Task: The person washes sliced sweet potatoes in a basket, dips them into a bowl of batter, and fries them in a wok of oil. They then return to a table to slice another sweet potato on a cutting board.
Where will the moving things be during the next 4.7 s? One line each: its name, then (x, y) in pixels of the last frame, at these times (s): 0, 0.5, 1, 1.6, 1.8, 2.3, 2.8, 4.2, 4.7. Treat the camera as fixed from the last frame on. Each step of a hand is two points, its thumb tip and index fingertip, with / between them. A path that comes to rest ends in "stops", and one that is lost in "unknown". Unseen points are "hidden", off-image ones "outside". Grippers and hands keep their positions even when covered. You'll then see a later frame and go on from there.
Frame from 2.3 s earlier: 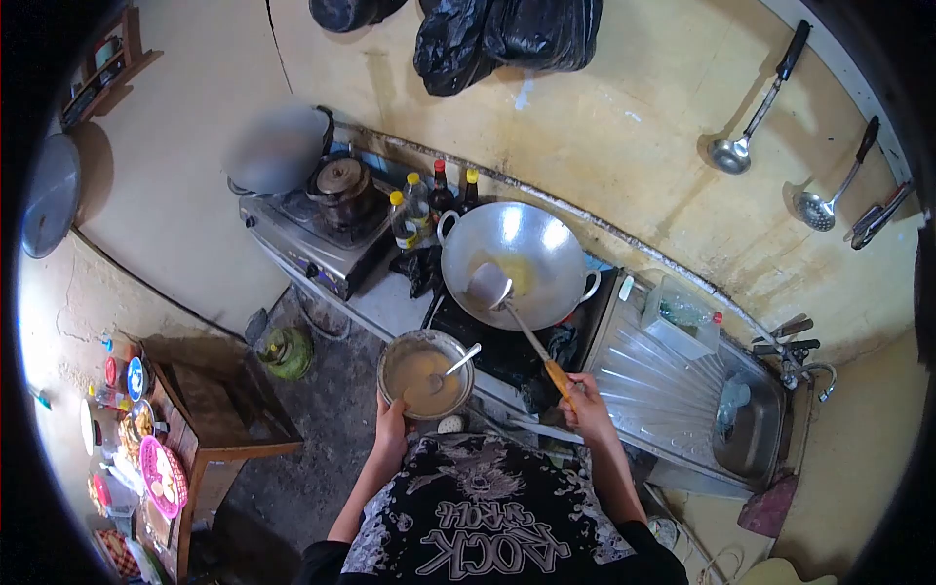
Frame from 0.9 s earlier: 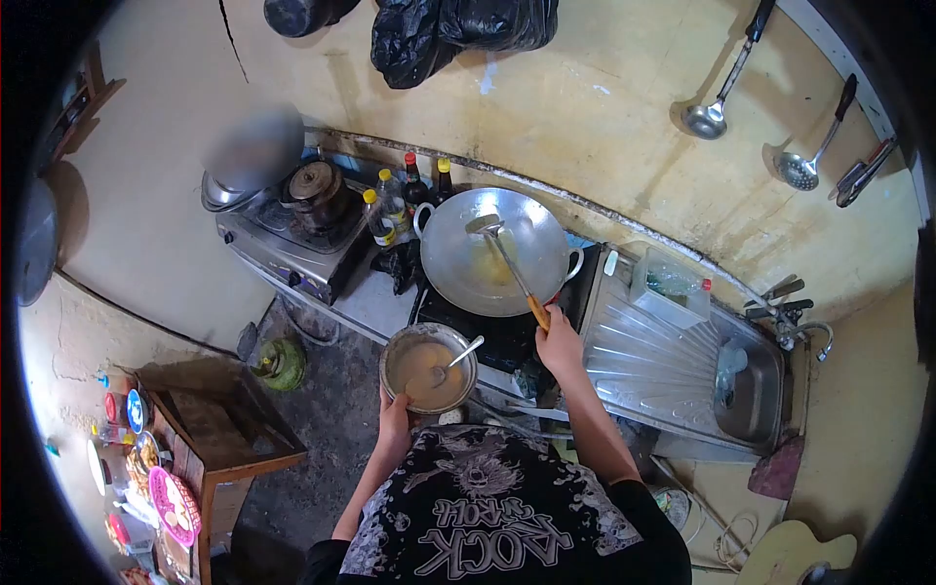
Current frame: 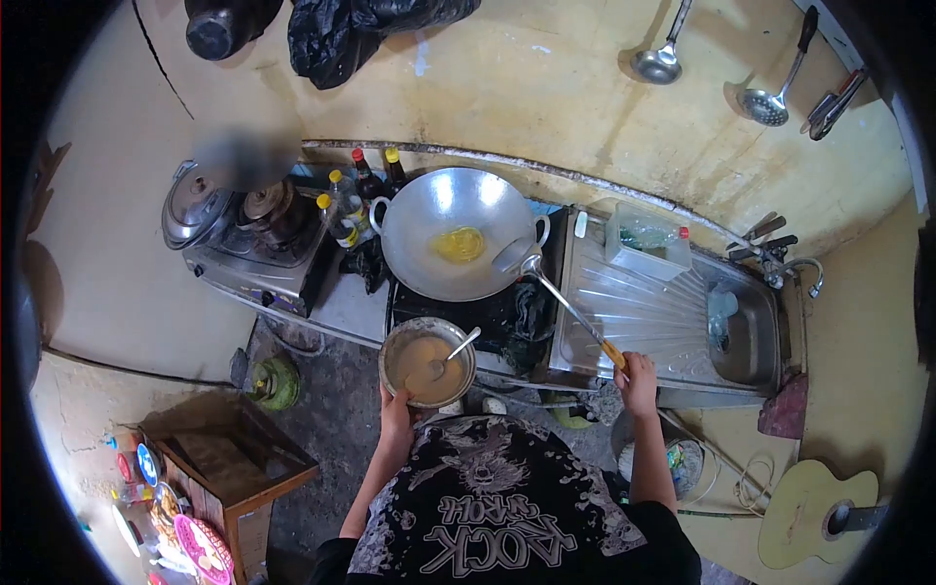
metal bowl of batter: (427, 363) (426, 363) (435, 351) (449, 333) (451, 334) (458, 336) (448, 332) stops
metal spoon: (455, 352) (453, 349) (465, 337) (483, 316) (483, 316) (467, 345) (471, 352) (466, 343) (474, 339)
left hand: (407, 390)/(394, 367) (406, 393)/(391, 370) (412, 387)/(393, 357) (422, 370)/(402, 336) (423, 374)/(403, 337) (430, 373)/(413, 339) (420, 374)/(401, 341) stops
right hand: (617, 368)/(624, 356) (617, 357)/(622, 342) (536, 343)/(537, 320) (501, 327)/(494, 322) (503, 333)/(501, 328) (489, 348)/(482, 346) (497, 356)/(491, 352) (484, 356)/(478, 347) (495, 332)/(489, 329)

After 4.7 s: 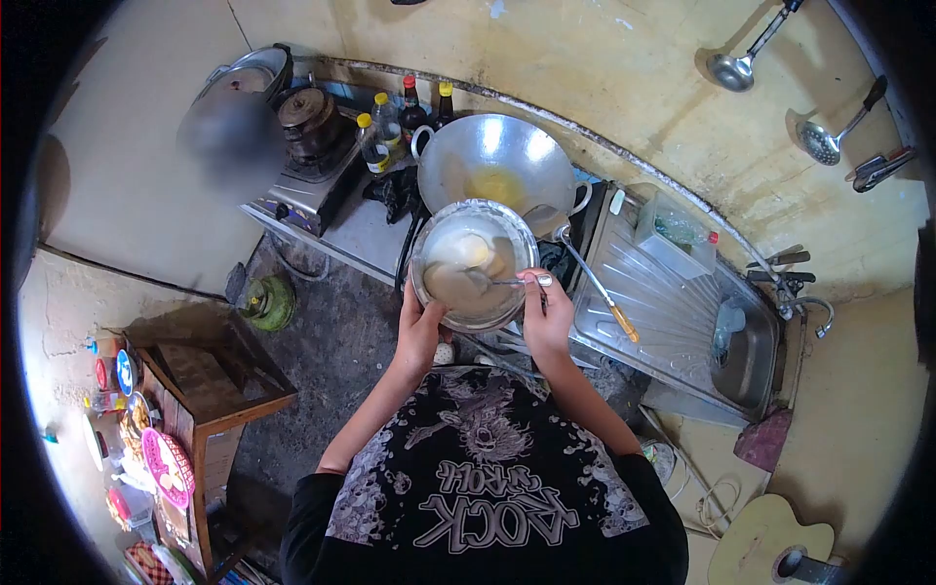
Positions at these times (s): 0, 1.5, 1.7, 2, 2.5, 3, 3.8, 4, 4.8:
metal bowl of batter: (474, 266) (484, 267) (482, 265) (481, 263) (475, 256) (478, 258) (480, 261) (476, 253) (481, 168)
metal spoon: (506, 282) (502, 287) (499, 290) (512, 282) (498, 305) (511, 267) (500, 277) (505, 260) (532, 169)
left hand: (442, 301)/(422, 264) (450, 302)/(429, 263) (448, 300)/(426, 262) (448, 298)/(428, 260) (443, 296)/(422, 258) (444, 297)/(422, 259) (448, 296)/(431, 257) (447, 284)/(428, 248) (455, 194)/(435, 167)
right hand: (529, 280)/(523, 275) (530, 288)/(526, 283) (528, 288)/(524, 285) (538, 286)/(534, 279) (519, 325)/(514, 315) (530, 287)/(527, 278) (529, 267)/(521, 267) (543, 255)/(532, 253) (576, 169)/(568, 168)

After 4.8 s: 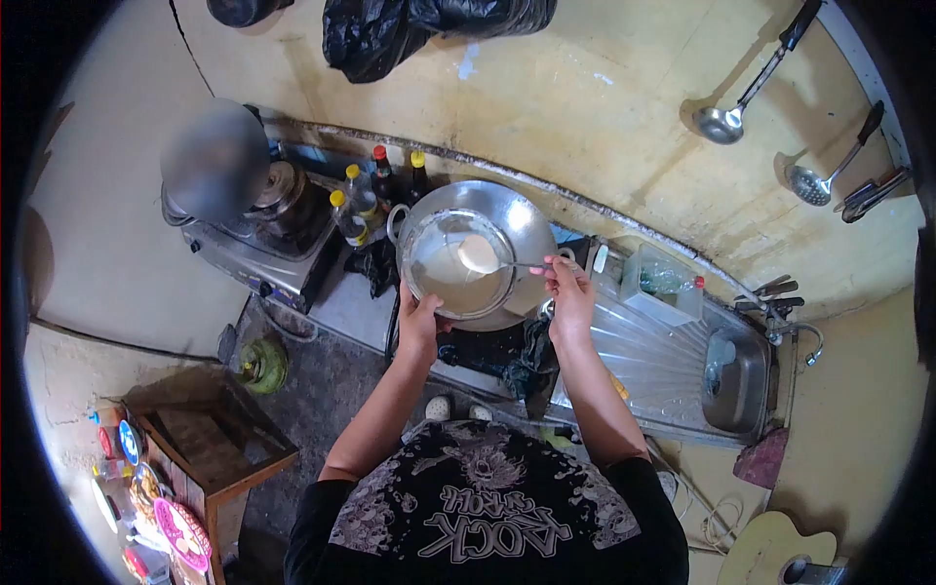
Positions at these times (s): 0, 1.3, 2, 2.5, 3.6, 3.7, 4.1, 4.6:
metal bowl of batter: (459, 265) (389, 262) (439, 275) (464, 309) (468, 332) stops
metal spoon: (512, 265) (520, 237) (505, 258) (476, 333) (501, 350) (498, 354) (494, 359) (504, 351)
left hand: (435, 298)/(413, 264) (377, 302)/(351, 278) (415, 314)/(392, 282) (434, 348)/(406, 304) (438, 374)/(410, 328) stops
right hand: (557, 261)/(548, 261) (539, 232)/(539, 236) (542, 256)/(536, 253) (505, 341)/(496, 336) (531, 350)/(524, 346) (529, 353)/(523, 349) (529, 355)/(522, 351) (543, 344)/(532, 342)

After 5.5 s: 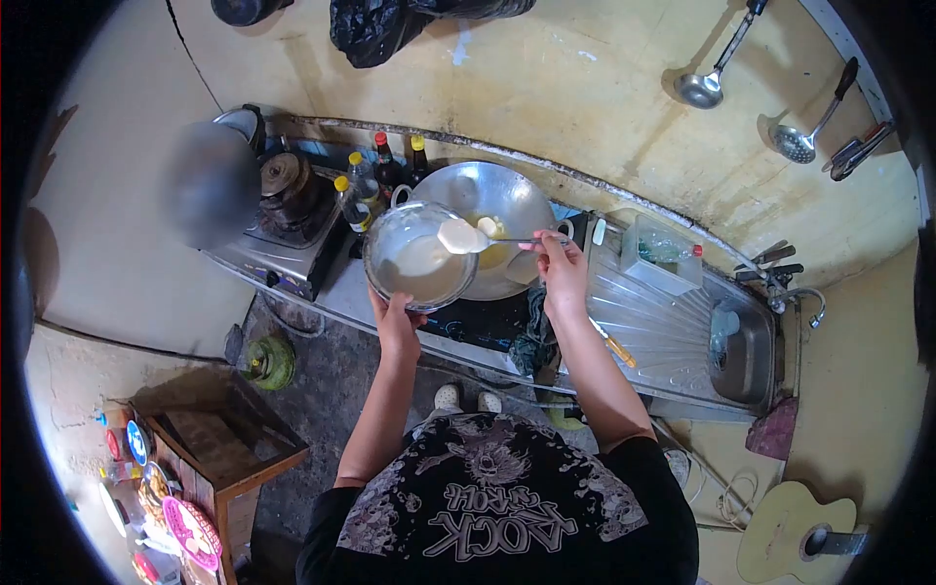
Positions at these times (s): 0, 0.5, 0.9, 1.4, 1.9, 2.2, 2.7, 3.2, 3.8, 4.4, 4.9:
metal bowl of batter: (420, 256) (386, 254) (382, 259) (383, 262) (419, 272) (442, 283) (453, 287) (461, 289) (462, 291) (457, 289) (429, 279)
metal spoon: (503, 240) (496, 219) (486, 221) (486, 222) (473, 243) (480, 265) (474, 329) (495, 310) (490, 319) (493, 319) (493, 282)
left hand: (405, 295)/(379, 270) (374, 288)/(351, 271) (369, 294)/(348, 278) (371, 300)/(350, 281) (399, 311)/(373, 284) (419, 325)/(390, 290) (428, 331)/(397, 289) (435, 334)/(403, 291) (435, 334)/(404, 292) (433, 329)/(401, 290) (411, 320)/(381, 288)
right hand: (547, 233)/(537, 235) (520, 214)/(515, 216) (491, 209)/(494, 214) (499, 211)/(503, 216) (507, 236)/(500, 237) (503, 278)/(499, 274) (506, 338)/(501, 335) (527, 310)/(522, 307) (520, 310)/(514, 309) (525, 305)/(515, 307) (533, 270)/(523, 273)

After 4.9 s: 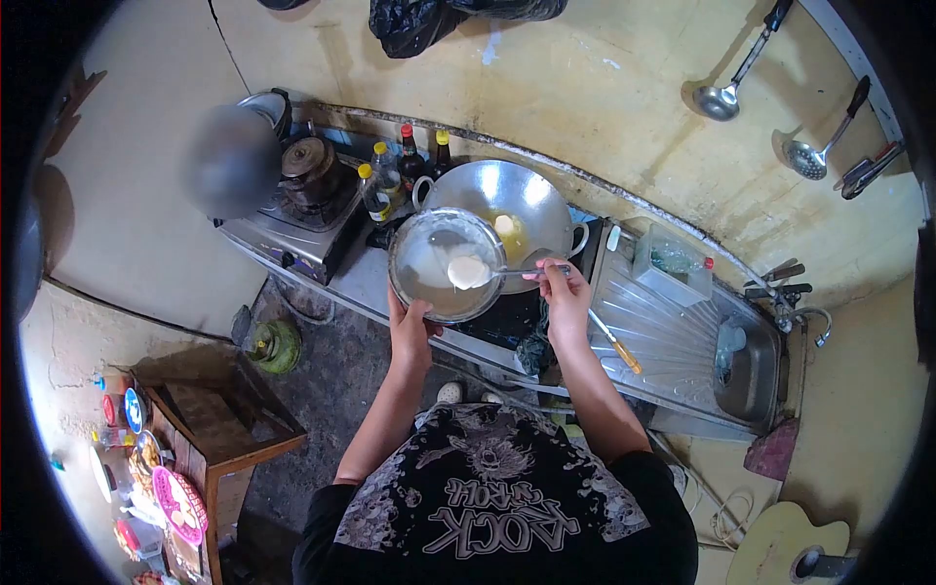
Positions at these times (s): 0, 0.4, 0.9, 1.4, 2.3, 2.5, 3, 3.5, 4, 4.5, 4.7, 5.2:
metal bowl of batter: (446, 265) (420, 242) (392, 237) (380, 249) (443, 261) (462, 266) (476, 276) (481, 277) (481, 276) (473, 279) stops
metal spoon: (509, 271) (491, 233) (505, 221) (503, 244) (507, 238) (499, 253) (500, 308) (530, 285) (514, 298) stops
left hand: (425, 303)/(398, 270) (404, 279)/(383, 255) (381, 272)/(362, 254) (367, 284)/(347, 266) (420, 296)/(395, 266) (436, 301)/(409, 266) (446, 315)/(419, 274) (450, 318)/(421, 275) (451, 316)/(421, 272) (445, 320)/(417, 277) stops
right hand: (548, 262)/(538, 265) (527, 224)/(518, 226) (535, 217)/(528, 217) (521, 235)/(522, 239) (536, 237)/(530, 235) (520, 264)/(518, 260) (526, 310)/(524, 307) (555, 283)/(553, 280) (546, 290)/(538, 292) (553, 290)/(543, 290) (548, 299)/(538, 298) (546, 293)/(537, 294)

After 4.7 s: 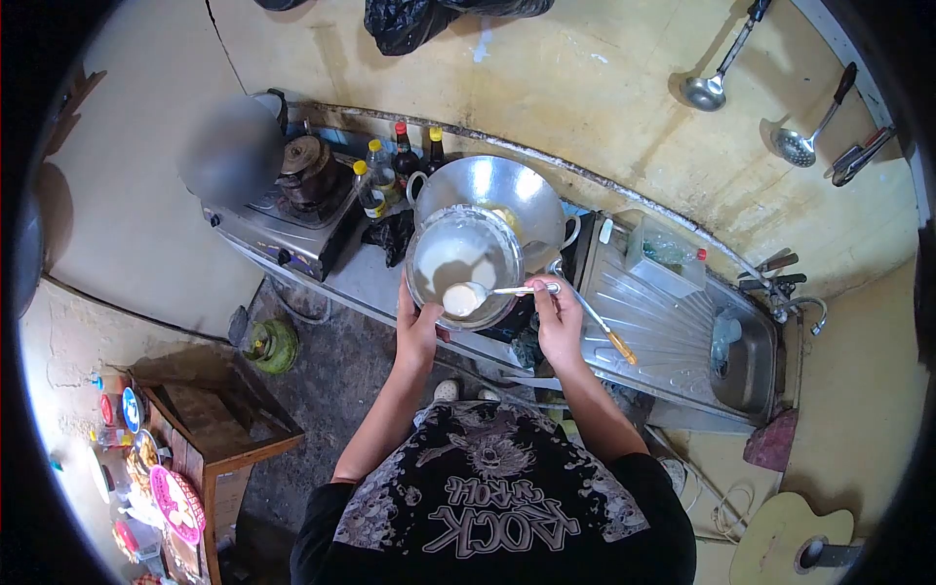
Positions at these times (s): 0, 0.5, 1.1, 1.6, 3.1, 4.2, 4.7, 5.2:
metal bowl of batter: (465, 268) (463, 266) (438, 233) (404, 227) (446, 308) (234, 575) (185, 572) (172, 549)
metal spoon: (503, 291) (503, 289) (507, 226) (531, 219) (471, 322) outside (181, 562) (167, 536)
left hand: (437, 307)/(409, 267) (435, 303)/(409, 265) (421, 269)/(395, 243) (389, 259)/(368, 241) (412, 341)/(403, 304) outside/(223, 573) outside/(188, 581) (181, 566)/(177, 561)
right hand: (539, 283)/(529, 283) (538, 278)/(529, 280) (549, 216)/(539, 220) (560, 212)/(552, 215) (492, 339)/(488, 331) outside (201, 569)/(198, 564) (189, 515)/(184, 506)

